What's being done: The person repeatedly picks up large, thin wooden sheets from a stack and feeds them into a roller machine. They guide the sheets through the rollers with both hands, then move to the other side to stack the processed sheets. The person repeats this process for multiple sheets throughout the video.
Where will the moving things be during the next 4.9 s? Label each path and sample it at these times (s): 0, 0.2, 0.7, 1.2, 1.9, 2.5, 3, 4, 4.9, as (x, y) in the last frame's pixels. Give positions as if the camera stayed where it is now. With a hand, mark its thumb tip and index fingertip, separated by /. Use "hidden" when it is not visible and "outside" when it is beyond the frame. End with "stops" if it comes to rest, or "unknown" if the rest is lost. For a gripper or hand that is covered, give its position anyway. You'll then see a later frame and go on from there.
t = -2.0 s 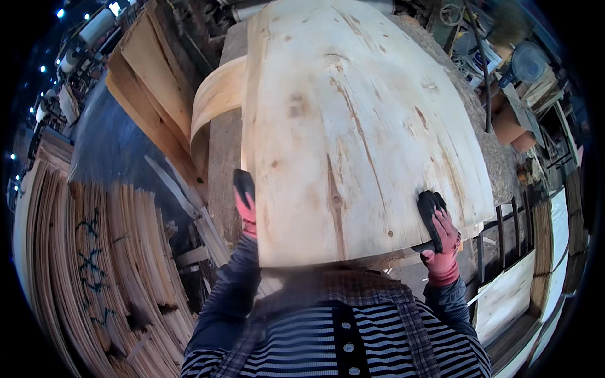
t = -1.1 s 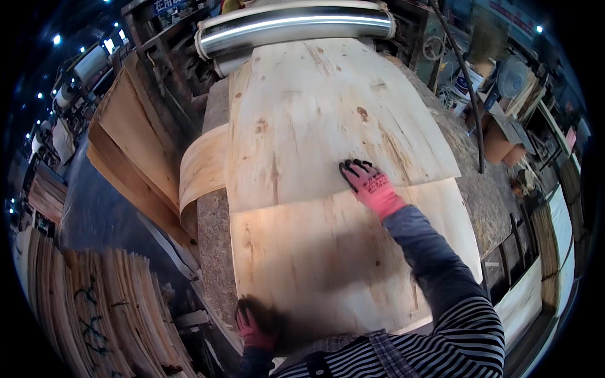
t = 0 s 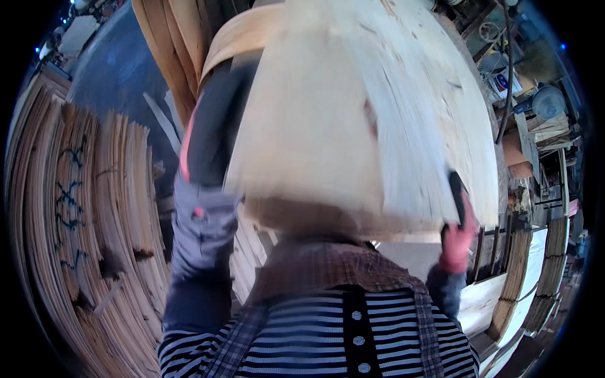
pale veneer sheet with grey marks: (354, 109) (400, 81) (392, 2) outside hidden hidden hidden hidden hidden
smooth pale veneer sheet: hidden hidden (362, 130) (372, 89) (400, 62) outside outside hidden hidden
beige veneer sheet with small knots: hidden hidden hidden hidden hidden (365, 115) (370, 90) outside outside
veneer sheet with long splits: hidden hidden hidden hidden hidden hidden hidden (361, 147) (383, 85)
left hand: (254, 110)/(249, 83) (266, 186)/(258, 169) (261, 189)/(250, 178) (263, 157)/(271, 142) (267, 191)/(255, 181) (252, 186)/(248, 177) (278, 157)/(263, 131) (272, 182)/(258, 169) (316, 119)/(335, 102)
right hand: (447, 223)/(456, 193) (458, 225)/(466, 190) (392, 72)/(395, 52) (377, 222)/(380, 190) (447, 201)/(452, 166) (392, 76)/(399, 55) (374, 244)/(384, 201) (397, 99)/(400, 74) (397, 224)/(407, 203)

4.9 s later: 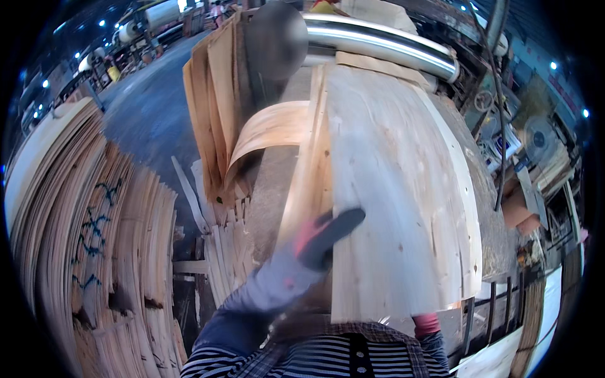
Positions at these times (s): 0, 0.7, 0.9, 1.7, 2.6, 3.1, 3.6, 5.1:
veneer sheet with long splits: (388, 184) (392, 150) (385, 136) (394, 126) (387, 143) (374, 126) (387, 116) hidden
brown-streaked knotty veneer sheet: hidden (353, 242) (353, 242) (353, 242) (353, 242) (353, 242) (353, 242) (395, 198)
left hand: (336, 218)/(349, 205) (315, 162)/(321, 165) (289, 182)/(288, 170) (295, 250)/(284, 230) (311, 221)/(319, 203) (276, 157)/(284, 138) (313, 146)/(322, 127) (300, 283)/(300, 250)
right hand: (400, 299)/(409, 281) (398, 256)/(402, 233) (399, 211)/(399, 189) (363, 184)/(372, 162) (406, 233)/(402, 210) (382, 206)/(378, 188) (419, 186)/(414, 171) (402, 317)/(408, 296)

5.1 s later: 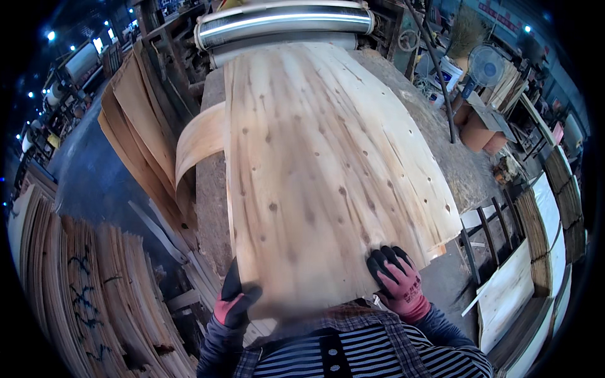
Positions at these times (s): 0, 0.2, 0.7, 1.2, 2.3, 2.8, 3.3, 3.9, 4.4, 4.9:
brown-streaked knotty veneer sheet: (307, 175) (301, 119) (295, 67) (271, 45) hidden hidden hidden hidden hidden hidden
left hand: (253, 289)/(242, 257) (245, 221)/(240, 198) (240, 208)/(221, 190) (264, 271)/(245, 255) (272, 271)/(249, 252) (273, 273)/(250, 253) (272, 274)/(251, 255) (266, 275)/(250, 258) (231, 161)/(223, 148) (240, 66)/(224, 64)
right hand: (379, 289)/(374, 268) (359, 219)/(354, 197) (316, 117)/(315, 103) (344, 240)/(342, 213) (356, 281)/(349, 259) (325, 197)/(321, 165) (317, 215)/(313, 186) (296, 126)/(300, 104) (297, 110)/(309, 97) (297, 107)/(309, 95)

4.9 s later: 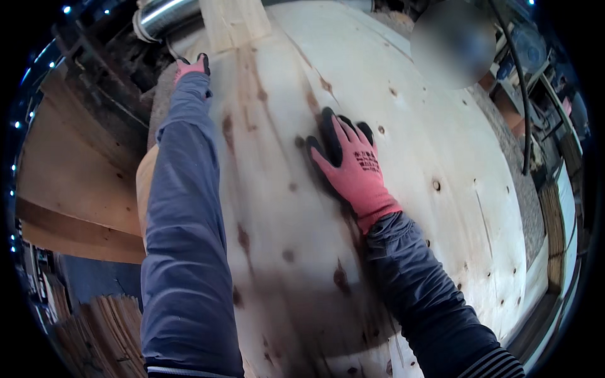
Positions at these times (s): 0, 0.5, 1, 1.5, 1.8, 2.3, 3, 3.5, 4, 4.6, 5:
narrow smooth veneer strip: (217, 21) (217, 21) (217, 21) (217, 21) (217, 21) outside outside hidden hidden (103, 201) (158, 202)
narrow veneer strip with torn end: (244, 19) (244, 19) (244, 19) (244, 19) (244, 19) (244, 19) (244, 19) (244, 19) (244, 19) (225, 26) (242, 13)
left hand: (203, 59)/(177, 60) (184, 296)/(153, 252) (160, 317)/(135, 285) (167, 72)/(174, 77) (189, 17)/(194, 29) (193, 8)/(202, 25) (148, 10)/(165, 44) (91, 68)/(115, 107) (63, 247)/(95, 276) (150, 308)/(134, 289) (159, 312)/(148, 296)
right hand: (317, 149)/(338, 116) (304, 200)/(327, 142) (273, 341)/(280, 312) (283, 341)/(300, 316) (288, 347)/(307, 324) (299, 354)/(314, 332) (290, 345)/(307, 320) (293, 341)/(339, 312) (262, 278)/(304, 219) (192, 106)/(218, 63) (217, 74)/(233, 62)

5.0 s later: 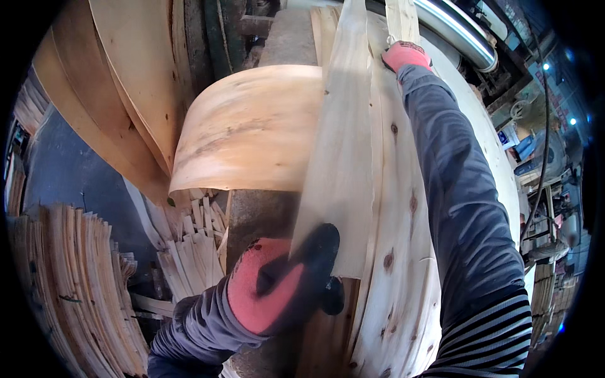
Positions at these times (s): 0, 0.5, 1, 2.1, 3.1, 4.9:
narrow smooth veneer strip: (342, 123) (403, 52) hidden (458, 327) (385, 193) (422, 377)
narrow veneer strip with torn end: (402, 17) (494, 41) hidden hidden (548, 196) (509, 282)
left hand: (304, 275)/(313, 246) (436, 313)/(421, 307) unknown
right hand: (389, 52)/(400, 53) (532, 125)/(539, 125) (483, 363)/(489, 351) (469, 350)/(465, 348) (494, 251)/(479, 263) (473, 311)/(463, 304)

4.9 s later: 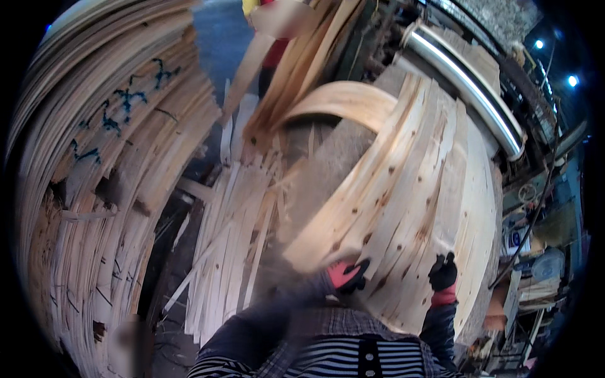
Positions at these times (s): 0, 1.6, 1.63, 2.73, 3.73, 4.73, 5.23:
narrow smooth veneer strip: (408, 170) (415, 169) (416, 166) (412, 152) (404, 157) (404, 157) (394, 149)
narrow veneer strip with torn end: (454, 175) (462, 171) (463, 171) (481, 150) (487, 182) (493, 175) (488, 180)
left hand: (364, 272)/(363, 273) (352, 274)/(354, 264) (348, 274)/(350, 266) (327, 272)/(327, 266) (307, 276)/(308, 269) (320, 270)/(321, 265) (303, 276)/(303, 269)
right hand: (442, 258)/(436, 256) (457, 244)/(446, 244) (458, 243)/(447, 242) (469, 194)/(464, 191) (488, 246)/(487, 249) (521, 229)/(519, 226) (495, 245)/(492, 247)

